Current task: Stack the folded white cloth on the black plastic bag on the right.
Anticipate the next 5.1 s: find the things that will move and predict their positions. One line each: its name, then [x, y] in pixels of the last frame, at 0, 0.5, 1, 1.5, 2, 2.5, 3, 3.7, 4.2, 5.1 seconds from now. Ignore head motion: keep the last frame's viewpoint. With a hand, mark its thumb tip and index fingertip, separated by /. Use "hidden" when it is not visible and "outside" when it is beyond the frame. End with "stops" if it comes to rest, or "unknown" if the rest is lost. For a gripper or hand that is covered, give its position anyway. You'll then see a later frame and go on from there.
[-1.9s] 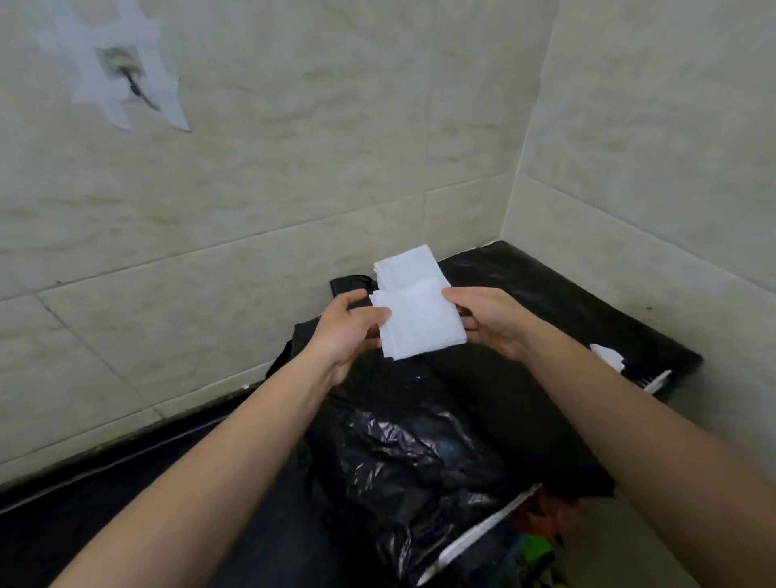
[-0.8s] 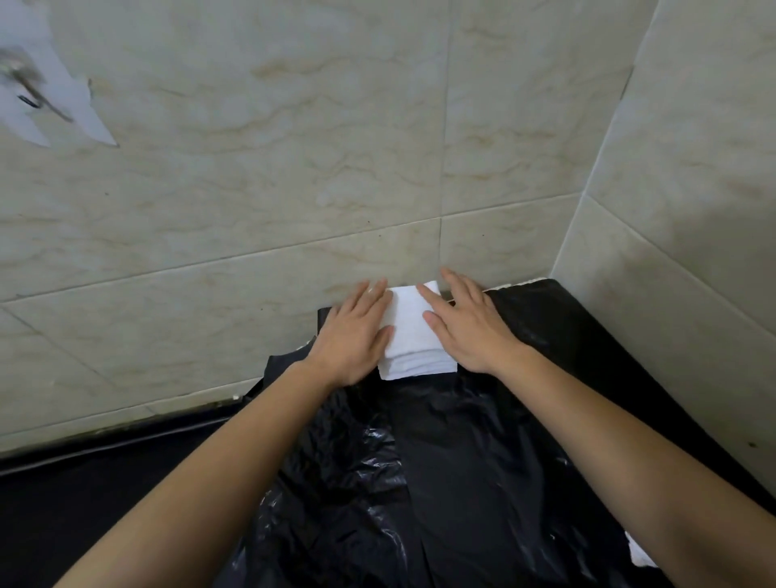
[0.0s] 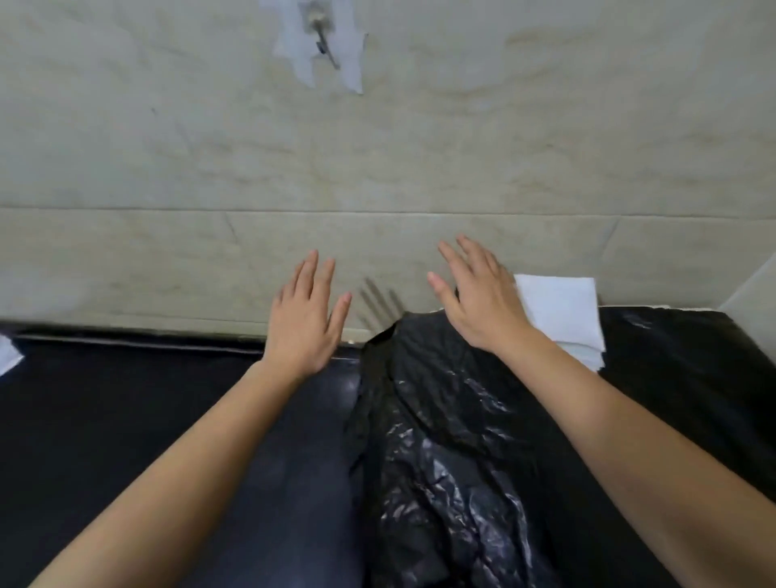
left hand: [345, 294]/[326, 263] outside outside outside outside outside outside outside outside outside
right hand: [435, 274]/[444, 244] outside outside outside outside outside outside outside outside outside

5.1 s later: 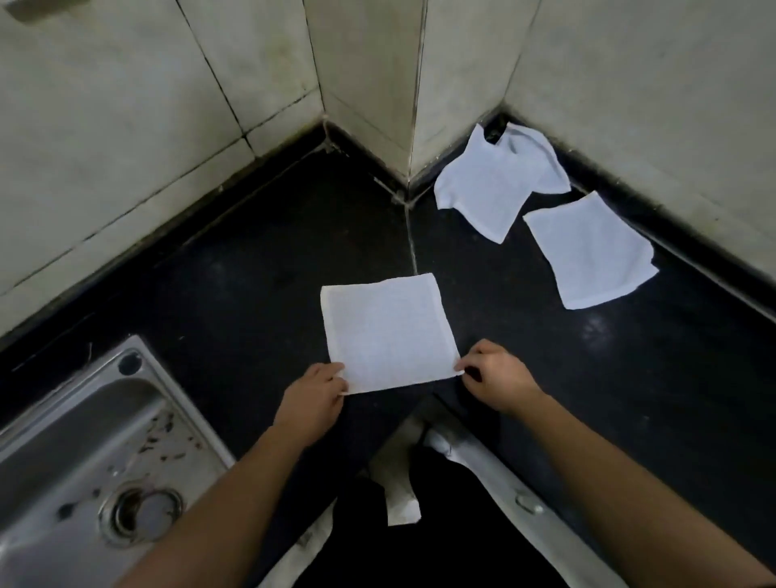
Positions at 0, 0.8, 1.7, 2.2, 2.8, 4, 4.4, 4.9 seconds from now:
white cloth: [388, 335] [382, 312] [385, 314] [419, 328] [375, 325] [377, 332] [372, 330] [407, 350]
left hand: [338, 397]/[342, 391] [322, 302]/[312, 295] [356, 335]/[340, 302] [407, 347]/[395, 304] [306, 319]/[299, 315] [347, 319]/[328, 306] [312, 326]/[316, 334] [357, 294]/[385, 319]
right hand: [464, 373]/[454, 367] [438, 287]/[436, 283] [432, 313]/[443, 307] [460, 327]/[461, 329] [390, 309]/[394, 296] [408, 326]/[424, 300] [385, 319]/[381, 313] [433, 349]/[414, 332]

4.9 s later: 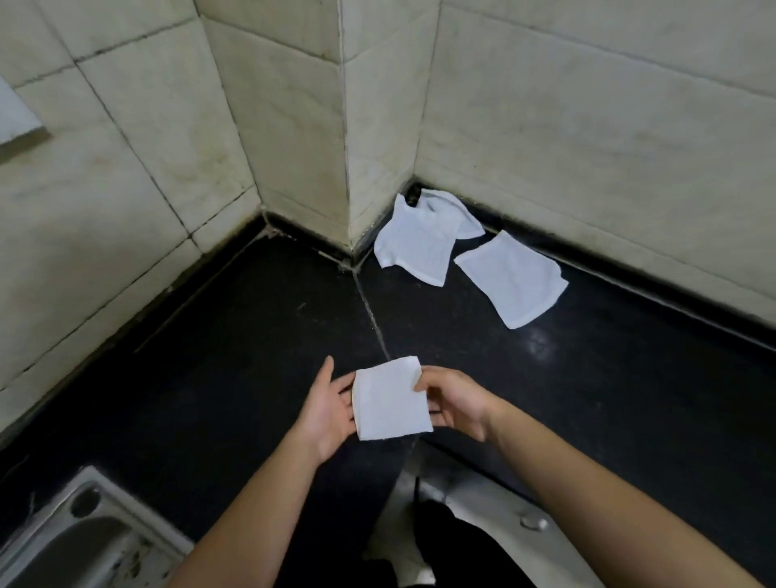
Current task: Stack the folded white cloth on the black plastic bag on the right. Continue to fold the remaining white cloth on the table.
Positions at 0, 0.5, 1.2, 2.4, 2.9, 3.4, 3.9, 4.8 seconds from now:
white cloth: [392, 399] [591, 478] outside outside outside outside outside hidden
left hand: [334, 357]/[364, 376] [576, 436]/[587, 438] outside outside outside outside outside outside
right hand: [416, 391]/[395, 381] [668, 491]/[609, 472] outside outside outside outside outside outside

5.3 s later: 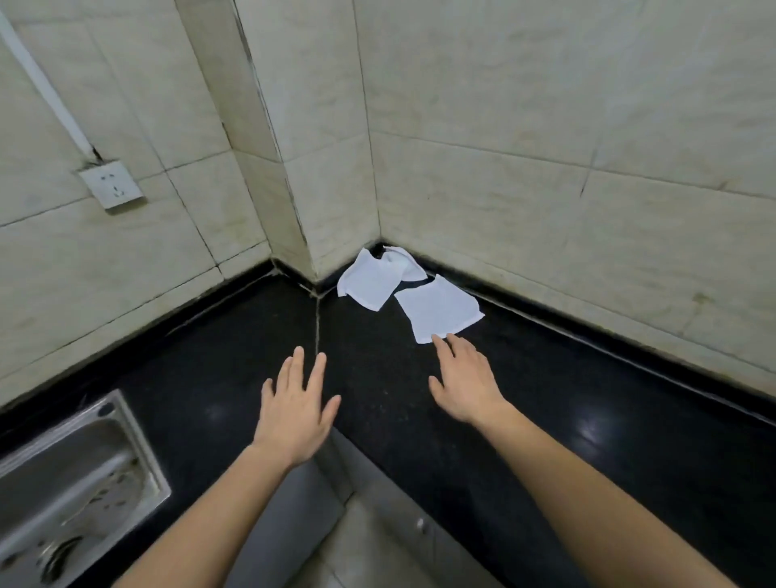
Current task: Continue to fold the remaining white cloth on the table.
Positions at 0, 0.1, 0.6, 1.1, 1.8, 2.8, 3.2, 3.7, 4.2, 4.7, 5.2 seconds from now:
white cloth: [438, 308] [438, 308] [438, 308] [438, 308] [413, 329] [390, 367] [397, 367] [397, 366] [396, 366] [404, 365] [403, 364]
left hand: [337, 390]/[317, 349] [337, 353]/[321, 315] [376, 293]/[373, 270] [414, 341]/[422, 326] [366, 331]/[364, 328] [340, 365]/[344, 362] [355, 329]/[353, 326] [358, 325]/[352, 320] [373, 349]/[374, 332] [392, 353]/[392, 325] [387, 356]/[389, 329]
right hand: [430, 374]/[438, 334] [428, 348]/[436, 311] [438, 307]/[450, 284] [449, 343]/[457, 329] [421, 357]/[433, 346] [417, 374]/[416, 370] [426, 337]/[431, 333] [425, 331]/[437, 328] [401, 348]/[424, 334] [423, 352]/[429, 356] [422, 342]/[420, 344]

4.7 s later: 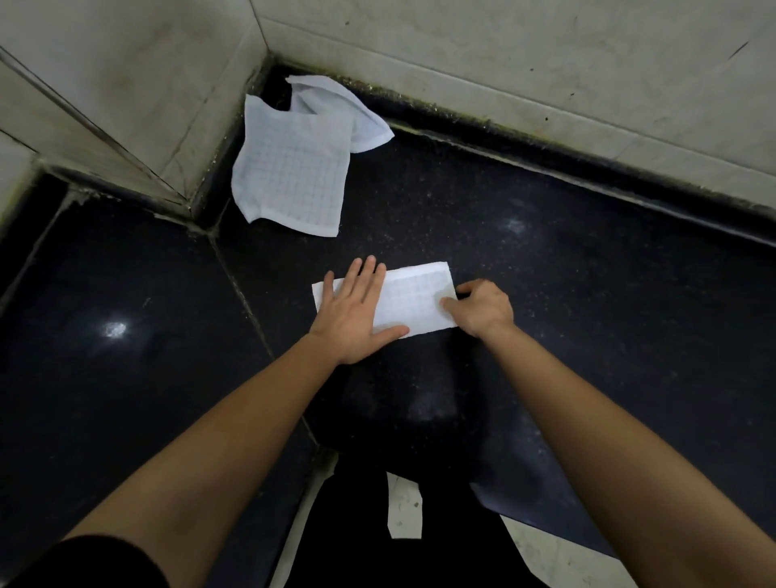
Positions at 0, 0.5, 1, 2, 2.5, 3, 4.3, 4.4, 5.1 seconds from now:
white cloth: [400, 299] [399, 301] [343, 309] [348, 311] [346, 313] [352, 306] hidden hidden hidden
left hand: [405, 325]/[378, 264] [396, 329]/[374, 270] [246, 290]/[276, 297] [345, 358]/[319, 279] [294, 307]/[279, 299] [311, 257]/[350, 282] unknown
right hand: [446, 300]/[451, 296] [446, 290]/[441, 292] [344, 290]/[346, 275] [362, 314]/[379, 262] [360, 300]/[359, 293] [379, 292]/[369, 287] unknown

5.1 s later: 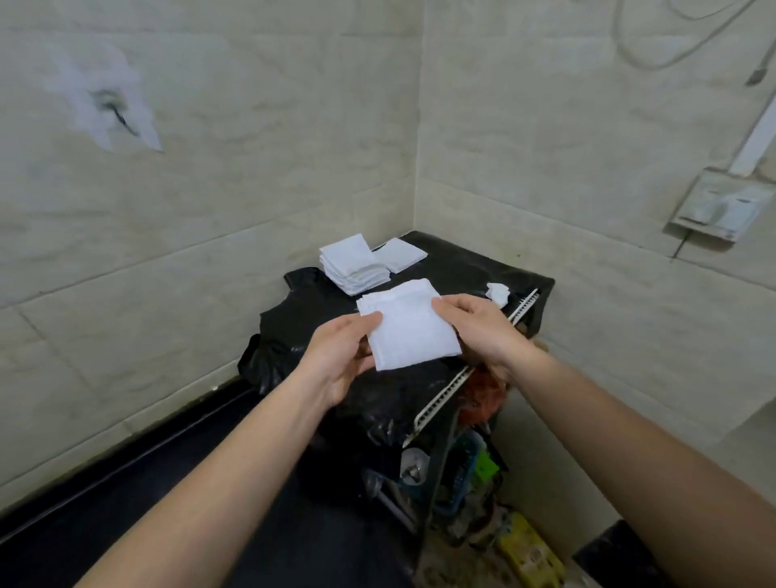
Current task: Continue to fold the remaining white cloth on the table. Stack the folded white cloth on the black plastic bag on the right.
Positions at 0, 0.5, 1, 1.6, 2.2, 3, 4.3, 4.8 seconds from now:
white cloth: [409, 325] [404, 239] [405, 234] [397, 249] [413, 228] hidden hidden hidden
left hand: [380, 318]/[381, 320] [383, 241]/[382, 244] [385, 238]/[368, 232] [389, 258]/[374, 256] [315, 242]/[286, 242] unknown
right hand: [434, 298]/[427, 306] [410, 225]/[406, 233] [409, 232]/[404, 231] [405, 248]/[393, 238] [348, 211]/[339, 197] outside unknown

